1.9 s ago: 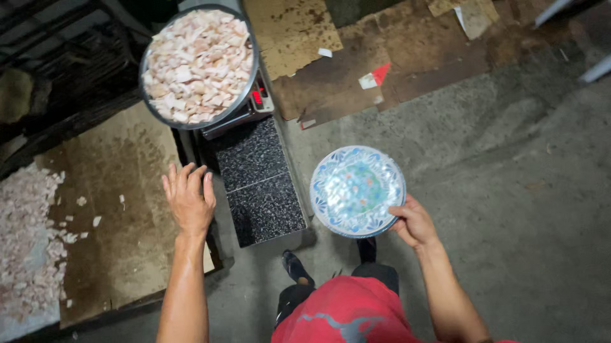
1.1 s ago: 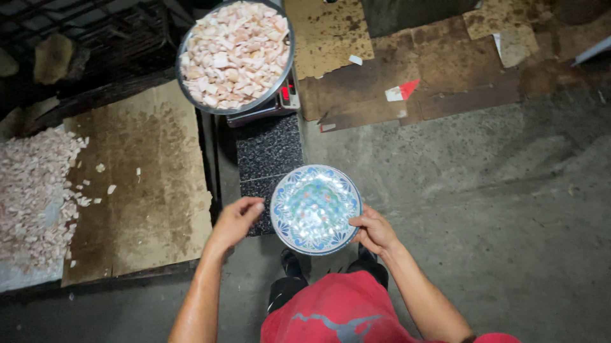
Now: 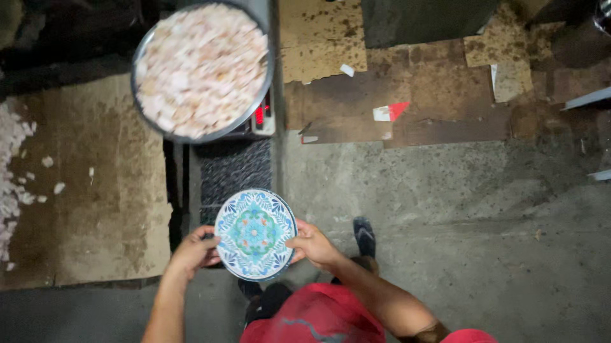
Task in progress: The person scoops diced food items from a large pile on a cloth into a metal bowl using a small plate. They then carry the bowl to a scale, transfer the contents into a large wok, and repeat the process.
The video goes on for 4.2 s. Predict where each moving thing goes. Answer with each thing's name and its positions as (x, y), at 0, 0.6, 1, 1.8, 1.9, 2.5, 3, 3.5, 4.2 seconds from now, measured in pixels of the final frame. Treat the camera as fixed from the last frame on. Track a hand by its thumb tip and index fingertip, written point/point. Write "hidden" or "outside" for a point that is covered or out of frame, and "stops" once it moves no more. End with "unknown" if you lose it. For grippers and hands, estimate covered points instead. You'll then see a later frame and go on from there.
blue patterned plate: (255, 233) (280, 230) (203, 280) (71, 269) (58, 254) (62, 185) (44, 195) (15, 212) outside
left hand: (216, 235)/(217, 230) (241, 240)/(241, 236) (181, 293)/(184, 287) (119, 274)/(125, 270) (108, 273)/(114, 269) (33, 267)/(33, 266) (56, 222)/(53, 220) (54, 222)/(49, 216) unknown
right hand: (285, 244)/(275, 224) (312, 236)/(301, 221) (242, 266)/(229, 252) (149, 246)/(148, 238) (134, 237)/(134, 229) (128, 169)/(134, 168) (111, 186)/(114, 182) (82, 210)/(85, 210) (85, 188)/(94, 181)

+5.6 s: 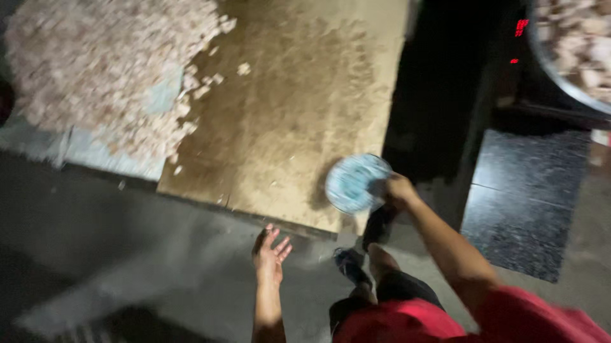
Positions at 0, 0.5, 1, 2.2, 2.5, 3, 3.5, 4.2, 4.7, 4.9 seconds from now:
blue patterned plate: (358, 183) (196, 132) (196, 132) (196, 132) (196, 132) (196, 132) hidden hidden hidden hidden
large metal bowl: (576, 48) (576, 48) (576, 48) (576, 48) (576, 48) (576, 48) (557, 18) outside outside outside
left hand: (269, 230)/(268, 224) (263, 212)/(257, 203) (389, 222)/(378, 207) (562, 94)/(552, 91) (535, 64)/(527, 66) (493, 35)/(479, 44) (485, 8)/(469, 21) outside/(543, 6) outside outside
right hand: (382, 176)/(378, 172) (322, 217)/(323, 217) (575, 279)/(550, 279) outside outside outside outside outside outside outside

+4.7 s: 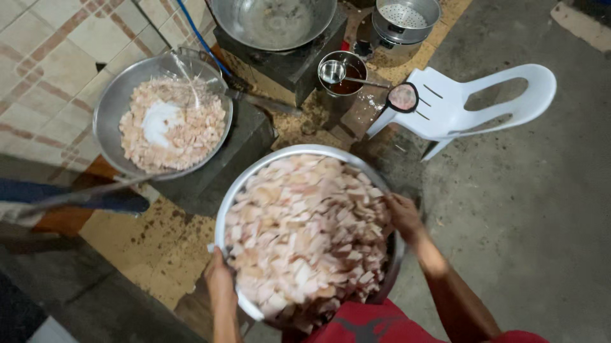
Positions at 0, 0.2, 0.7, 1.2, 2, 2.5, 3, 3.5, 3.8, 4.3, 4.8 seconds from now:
large metal bowl: (309, 238) (353, 187) (408, 108) (415, 95) (416, 42) (375, 18) (429, 14) outside outside outside outside
left hand: (215, 252)/(230, 261) (264, 181)/(274, 190) (335, 82)/(330, 101) (344, 78)/(340, 90) (373, 90)/(379, 98) (372, 71)/(381, 79) (351, 46)/(353, 58) outside outside outside outside
right hand: (388, 196)/(379, 203) (430, 169)/(420, 175) (474, 111)/(464, 120) (476, 85)/(469, 91) outside outside outside outside (355, 39)/(349, 37) (355, 23)/(344, 20) (348, 22)/(346, 20)

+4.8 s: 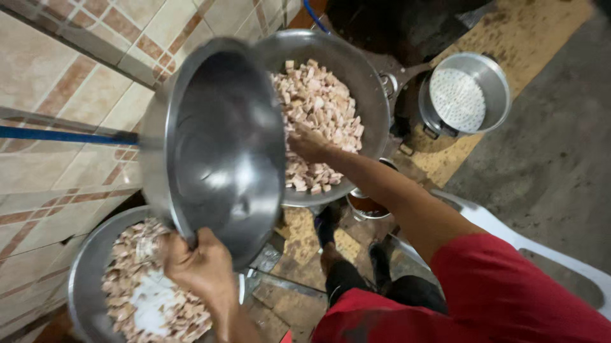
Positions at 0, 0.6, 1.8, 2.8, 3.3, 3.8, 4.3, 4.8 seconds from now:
large metal bowl: (215, 152) (187, 198) (381, 205) outside outside outside outside outside
left hand: (198, 235)/(202, 233) (207, 269)/(186, 267) (363, 251)/(359, 252) outside outside outside outside outside
right hand: (292, 151)/(293, 144) (391, 162)/(391, 160) (427, 188)/(441, 189) (305, 301)/(305, 301) outside outside outside outside

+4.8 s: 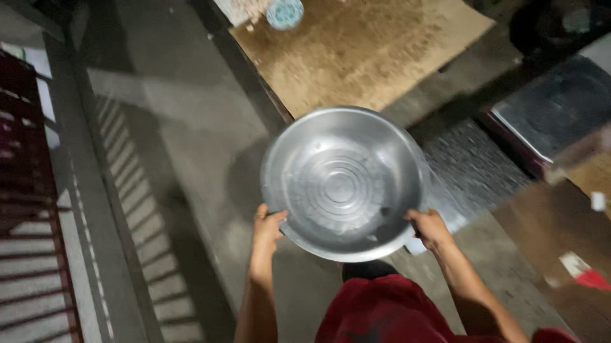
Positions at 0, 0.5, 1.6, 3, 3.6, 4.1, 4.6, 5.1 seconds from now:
blue patterned plate: (284, 12) (284, 12) (284, 12) outside outside outside outside outside
large metal bowl: (344, 184) (252, 86) outside outside stops
left hand: (283, 214)/(272, 205) (237, 128)/(234, 126) (215, 3)/(218, 4) outside outside outside outside outside
right hand: (407, 213)/(413, 221) (343, 150)/(343, 155) (297, 58)/(293, 60) (261, 27)/(268, 33) (259, 20)/(260, 23) outside/(257, 0) (254, 1)/(258, 7) outside

